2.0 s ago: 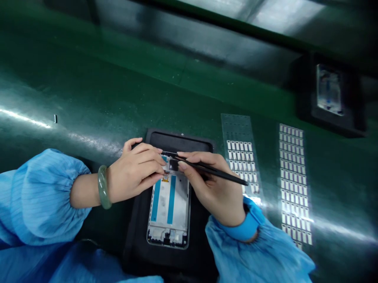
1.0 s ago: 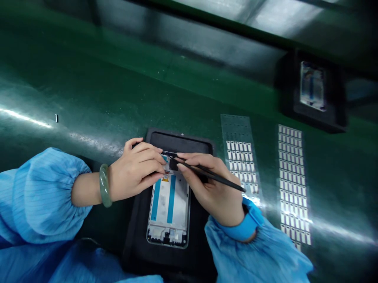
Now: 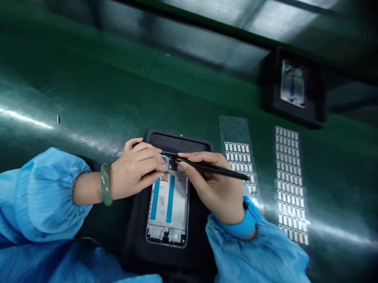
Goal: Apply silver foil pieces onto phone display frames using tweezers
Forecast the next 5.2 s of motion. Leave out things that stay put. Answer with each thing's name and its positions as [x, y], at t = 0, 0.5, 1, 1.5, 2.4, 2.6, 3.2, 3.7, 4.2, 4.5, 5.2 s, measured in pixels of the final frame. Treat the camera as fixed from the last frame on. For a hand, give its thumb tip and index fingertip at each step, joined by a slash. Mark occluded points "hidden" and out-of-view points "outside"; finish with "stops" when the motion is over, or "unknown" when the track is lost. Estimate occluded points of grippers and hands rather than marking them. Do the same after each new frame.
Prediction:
black tweezers: [208, 167] [215, 168] [244, 207] [233, 202] [221, 159] [221, 157] [222, 157] [248, 176] [235, 174] [226, 164] [203, 179]
small silver foil piece: hidden [171, 169] [165, 151] [160, 156] hidden hidden hidden [175, 141] [179, 144] hidden hidden
left hand: [162, 169]/[163, 172] [163, 165]/[174, 162] [175, 165]/[168, 157] [174, 166]/[163, 159] [142, 130]/[142, 118] [104, 82]/[99, 65] [108, 52]/[106, 50] [182, 154]/[175, 146] [186, 158]/[178, 150] [164, 157]/[163, 142] [163, 174]/[165, 154]
right hand: [182, 166]/[189, 158] [189, 168]/[200, 163] [200, 188]/[225, 192] [192, 185]/[213, 189] [191, 156]/[200, 151] [190, 153]/[198, 149] [192, 154]/[200, 150] [208, 167]/[230, 163] [196, 170]/[212, 168] [195, 162]/[206, 156] [181, 171]/[181, 167]

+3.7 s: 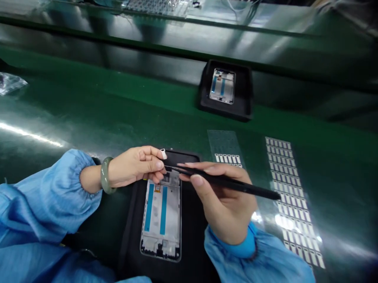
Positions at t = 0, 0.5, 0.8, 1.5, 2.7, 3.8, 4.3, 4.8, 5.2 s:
black tweezers: [221, 182] [211, 181] [207, 172] [191, 188] [201, 177] [217, 161] [204, 170] [203, 173] [203, 173]
black tray with phone display frame: [223, 86] [223, 86] [223, 86] [223, 86] [223, 86] [173, 76] [121, 110] [110, 126] [101, 141]
small silver foil piece: [164, 154] [166, 156] hidden hidden [157, 168] [182, 151] [167, 167] stops
left hand: [168, 165]/[164, 158] [171, 167]/[167, 162] [156, 168]/[155, 155] [157, 185]/[157, 166] [154, 170]/[155, 171] [160, 95]/[161, 95] [104, 142]/[105, 144] unknown
right hand: [191, 175]/[206, 170] [181, 179]/[193, 175] [182, 172]/[190, 166] [172, 182]/[170, 177] [182, 175]/[188, 169] [208, 156]/[211, 154] [185, 166]/[193, 164] [181, 169]/[189, 168] [181, 169]/[188, 168]

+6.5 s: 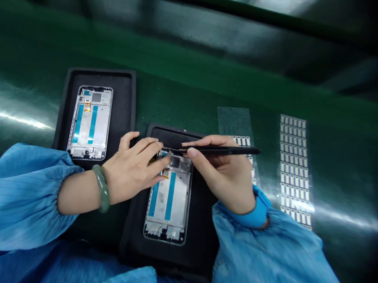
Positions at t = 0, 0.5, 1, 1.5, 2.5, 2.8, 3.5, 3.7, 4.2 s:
black tweezers: [216, 151] [216, 152] [217, 153] [215, 158] [212, 165] [212, 167] [210, 168] [210, 174] [214, 162]
right hand: [188, 151]/[195, 144] [189, 151]/[196, 146] [188, 152]/[195, 147] [187, 157]/[193, 151] [186, 162]/[188, 156] [187, 164]/[188, 159] [185, 164]/[185, 160] [184, 165]/[187, 161] [184, 159]/[190, 153]

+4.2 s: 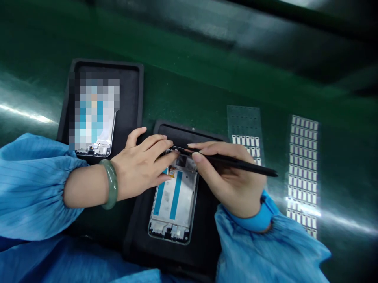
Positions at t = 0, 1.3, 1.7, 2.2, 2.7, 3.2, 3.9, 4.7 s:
right hand: [193, 158]/[200, 151] [190, 156]/[196, 149] [190, 155]/[196, 148] [189, 157]/[196, 149] [193, 153]/[200, 149] [188, 153]/[191, 151] [189, 157]/[196, 151] [190, 157]/[196, 151]

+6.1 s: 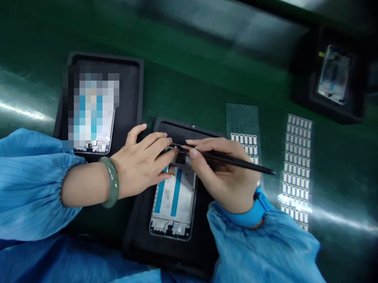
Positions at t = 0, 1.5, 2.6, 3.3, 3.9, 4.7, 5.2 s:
black tweezers: [224, 159] [230, 155] [250, 155] hidden outside outside outside
black tray with phone display frame: [174, 192] [174, 192] [174, 192] [169, 190] [185, 87] [160, 13] outside
black tray with phone display frame: [335, 75] [335, 75] [335, 75] [335, 75] [335, 75] [335, 75] [343, 17]
left hand: [169, 167]/[175, 150] [169, 167]/[174, 150] [173, 143]/[169, 142] [171, 251]/[177, 229] [191, 119]/[198, 115] unknown
right hand: [190, 154]/[195, 148] [193, 150]/[198, 145] [212, 143]/[221, 141] unknown

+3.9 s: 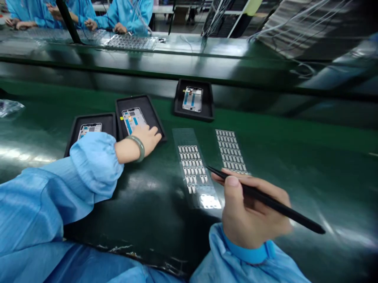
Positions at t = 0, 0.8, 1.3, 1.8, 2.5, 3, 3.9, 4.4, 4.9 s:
black tweezers: [263, 198] [251, 207] [270, 205] [254, 193] [234, 183] [236, 178] [184, 177] [167, 151] [163, 155]
black tray with phone display frame: [136, 124] [119, 100] [108, 85] [108, 85] [108, 85] [108, 85] [108, 85] [108, 85] hidden
black tray with phone display frame: [193, 99] [193, 99] [183, 96] [160, 127] [148, 193] stops
small silver foil piece: hidden hidden hidden hidden hidden [205, 180] [151, 184] [143, 158] [141, 159]
right hand: [222, 179]/[238, 176] [215, 190]/[233, 186] [224, 185]/[245, 180] [235, 183]/[240, 183] [219, 175]/[224, 176] [221, 172]/[227, 172] [166, 177]/[171, 176] [156, 149]/[161, 151] [150, 154]/[155, 156]

